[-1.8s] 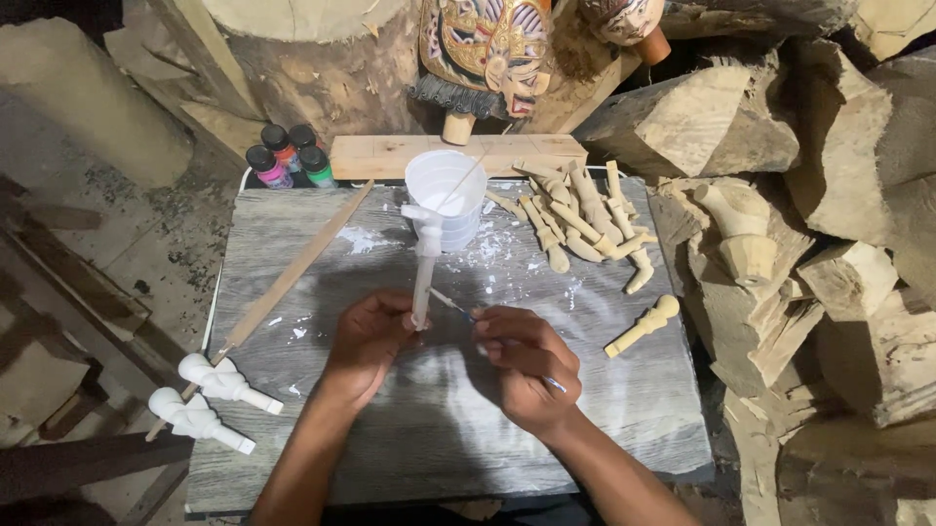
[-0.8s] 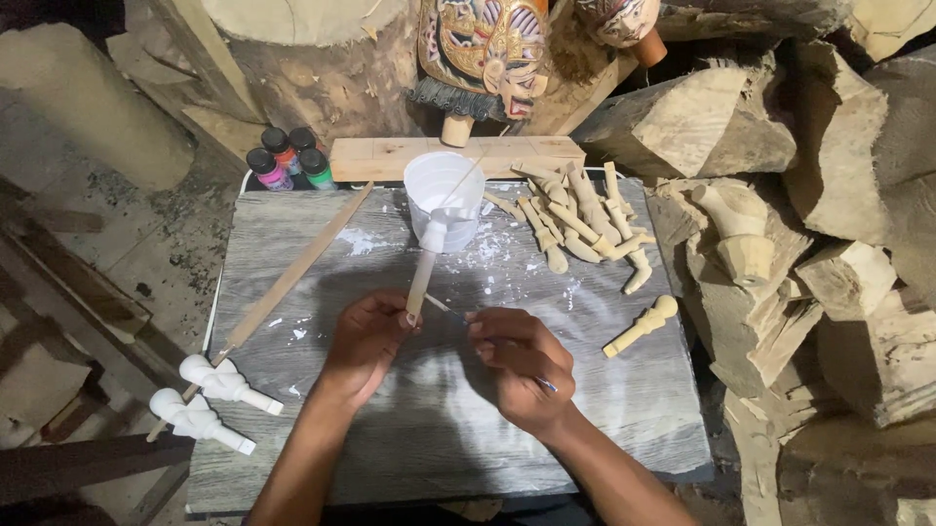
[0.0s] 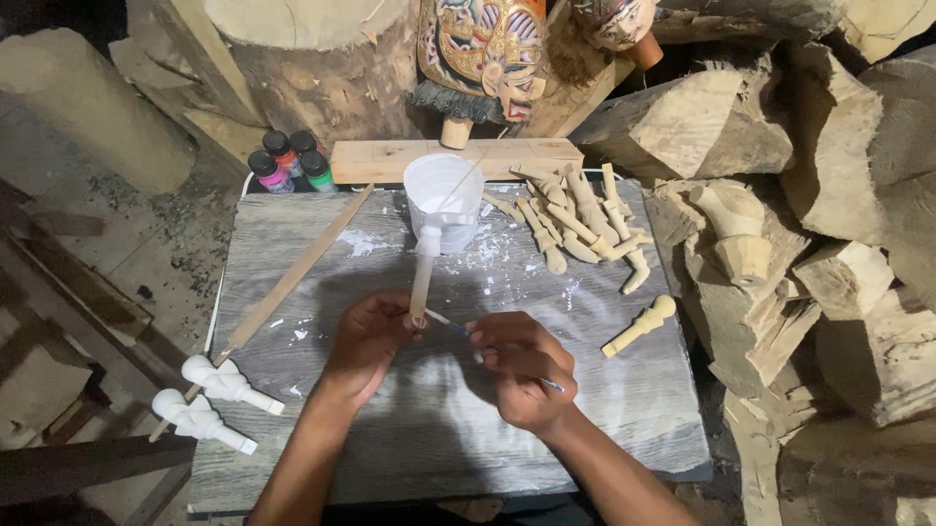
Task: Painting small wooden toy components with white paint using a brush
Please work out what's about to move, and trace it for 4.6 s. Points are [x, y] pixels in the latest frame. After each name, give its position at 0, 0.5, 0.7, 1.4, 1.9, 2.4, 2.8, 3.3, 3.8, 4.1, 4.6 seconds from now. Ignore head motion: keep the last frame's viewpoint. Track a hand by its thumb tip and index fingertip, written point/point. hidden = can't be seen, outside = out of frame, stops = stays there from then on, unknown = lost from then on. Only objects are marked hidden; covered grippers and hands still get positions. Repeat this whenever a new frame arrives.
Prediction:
white-painted wooden toy leg: [426, 262] [421, 255] [426, 255] [401, 243] [392, 234] [384, 237] [382, 235] [385, 239] [393, 239] stops
thin blue paintbrush: [494, 349] [550, 276] [548, 220] [447, 182] [444, 178] [488, 164] [459, 189] [442, 192] [498, 195] [514, 201] [517, 212]
left hand: [418, 322]/[413, 309] [412, 317]/[408, 298] [413, 313]/[411, 296] [397, 302]/[393, 286] [385, 298]/[386, 274] [385, 296]/[383, 272] [386, 298]/[384, 272] [386, 301]/[382, 274] [392, 302]/[389, 274] stops
right hand: [498, 360]/[491, 363] [540, 266]/[553, 275] [539, 219]/[554, 214] [450, 191]/[449, 184] [442, 189]/[438, 181] [506, 155]/[508, 150] [455, 190]/[455, 179] [440, 203]/[440, 213] [513, 189]/[527, 177] [515, 202]/[539, 193] [520, 206]/[544, 206]

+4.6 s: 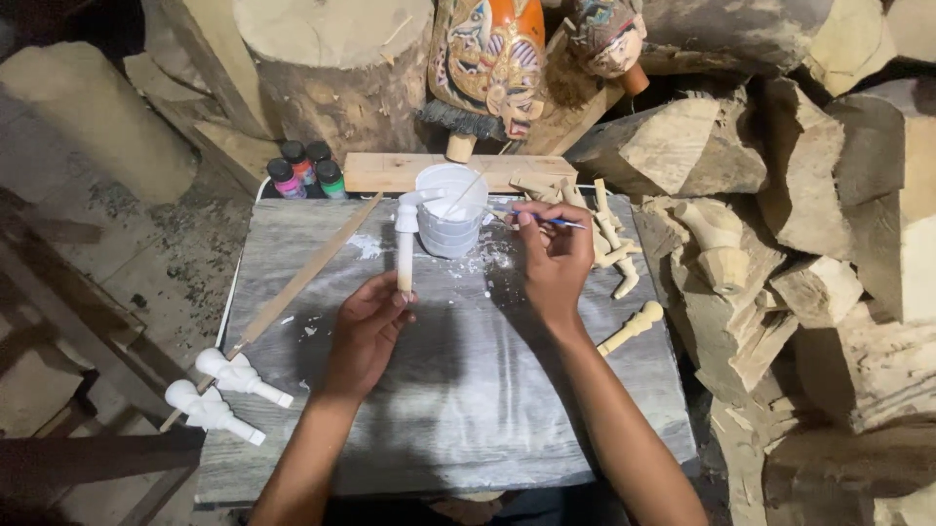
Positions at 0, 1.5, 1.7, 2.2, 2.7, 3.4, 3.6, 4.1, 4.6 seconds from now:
white-painted wooden toy leg: [405, 243] [419, 246] [435, 251] [444, 258] stops
thin blue paintbrush: [524, 218] [541, 264] [514, 287] [504, 307] [508, 315] [508, 308] [504, 318] [504, 320] [501, 328]
left hand: [403, 299]/[402, 276] [409, 304]/[407, 281] [417, 310]/[416, 289] [422, 313]/[424, 293] stops
right hand: [526, 212]/[547, 213] [539, 262]/[565, 263] [510, 288]/[547, 286] [493, 311]/[527, 306] [491, 315]/[529, 317] [495, 309]/[525, 318] [482, 317]/[519, 325] [486, 321]/[519, 339] [483, 325]/[512, 353]

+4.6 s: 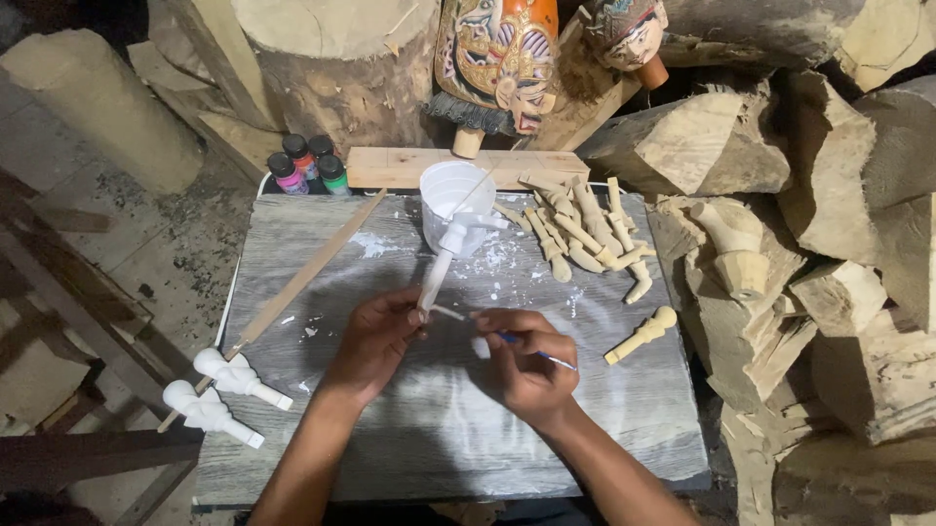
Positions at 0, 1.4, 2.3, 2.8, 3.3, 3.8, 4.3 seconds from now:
white-painted wooden toy leg: [445, 259] [450, 263] [456, 268] [459, 269] [460, 275] [455, 269] [455, 267]
thin blue paintbrush: [505, 336] [506, 346] [506, 349] [508, 352] [506, 357] [502, 354] [506, 348]
right hand: [486, 333]/[516, 363] [485, 345]/[515, 369] [488, 347]/[507, 372] [499, 349]/[519, 372] [495, 355]/[513, 378] [494, 353]/[503, 368] [495, 347]/[513, 367]

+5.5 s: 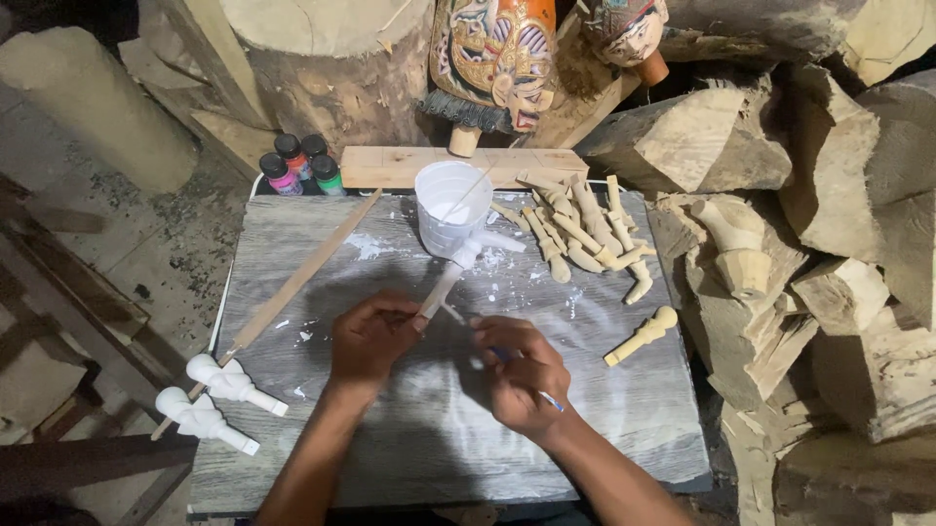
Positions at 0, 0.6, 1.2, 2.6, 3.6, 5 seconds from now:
thin blue paintbrush: [502, 357] [496, 361] [486, 364] [479, 375] [495, 364] [509, 348]
left hand: [423, 321]/[415, 312] [426, 320]/[418, 314] [418, 318]/[410, 325] [420, 323]/[405, 316] [420, 324]/[413, 324] [415, 325]/[408, 330]
right hand: [497, 363]/[507, 369] [487, 364]/[498, 376] [478, 364]/[488, 380] [472, 378]/[479, 392] [485, 369]/[491, 376] [505, 356]/[507, 366]

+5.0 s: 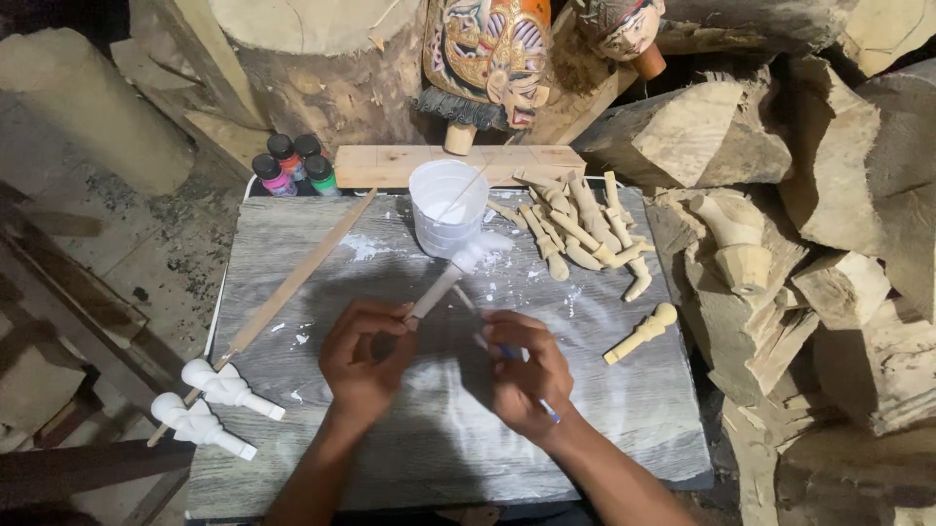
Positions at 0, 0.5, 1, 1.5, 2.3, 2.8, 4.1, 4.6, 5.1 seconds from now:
thin blue paintbrush: [506, 351] [501, 361] [500, 357] [501, 358] [490, 373] [486, 372] [501, 358] [490, 367] [483, 372]
right hand: [503, 358]/[504, 369] [498, 373]/[503, 379] [499, 367]/[500, 378] [496, 363]/[502, 378] [479, 382]/[482, 388] [480, 385]/[482, 388] [500, 366]/[495, 368] [485, 380]/[481, 382] [477, 386]/[476, 387]

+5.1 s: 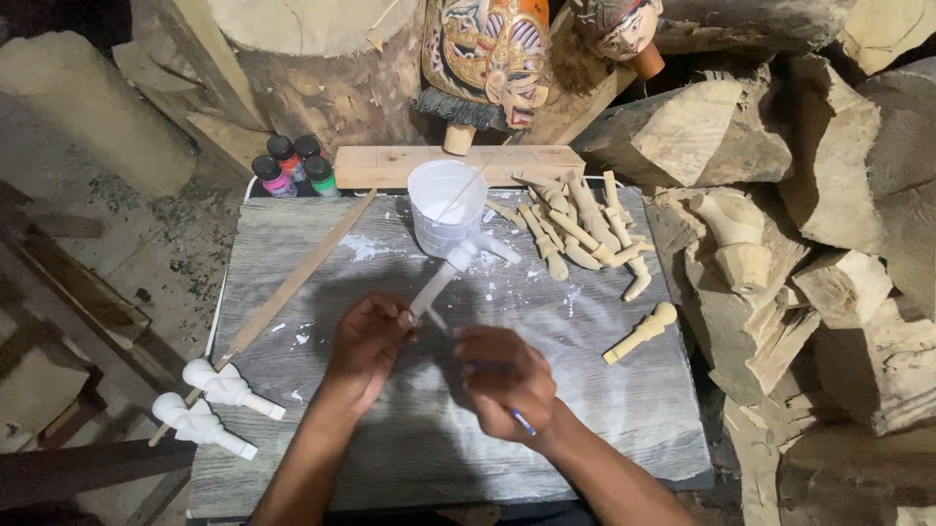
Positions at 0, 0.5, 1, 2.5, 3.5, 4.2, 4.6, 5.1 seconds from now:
white-painted wooden toy leg: [448, 270] [441, 273] [446, 280] [475, 291] [467, 285] stops
thin blue paintbrush: [481, 370] [475, 375] [506, 354] [488, 366] [471, 362] stops
left hand: [409, 319]/[393, 317] [408, 321]/[393, 318] [412, 327]/[398, 322] [431, 319]/[423, 313] [425, 315]/[418, 309] stops
right hand: [474, 384]/[474, 385] [468, 400]/[463, 389] [499, 356]/[493, 375] [480, 374]/[480, 371] [464, 380]/[459, 369] [463, 365]/[458, 365] stops

